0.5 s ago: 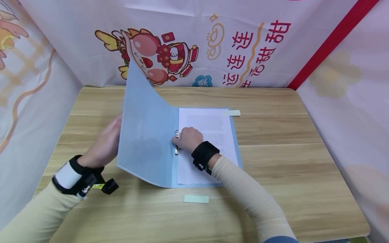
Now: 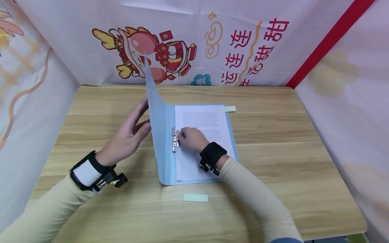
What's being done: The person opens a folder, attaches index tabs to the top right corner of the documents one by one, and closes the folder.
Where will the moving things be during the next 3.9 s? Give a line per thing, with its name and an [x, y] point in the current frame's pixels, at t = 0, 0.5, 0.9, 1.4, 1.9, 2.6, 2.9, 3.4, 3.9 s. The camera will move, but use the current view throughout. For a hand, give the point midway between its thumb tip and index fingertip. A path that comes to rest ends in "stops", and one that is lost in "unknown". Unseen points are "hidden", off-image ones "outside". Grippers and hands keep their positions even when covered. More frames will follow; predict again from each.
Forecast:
light blue document folder: [182, 138] [186, 135] [196, 134] [204, 136] [203, 140] stops
left hand: [148, 109] [171, 118] [180, 129] [185, 146] [192, 150] stops
right hand: [177, 138] [192, 125] [223, 113] [228, 119] [230, 122] [227, 131] stops

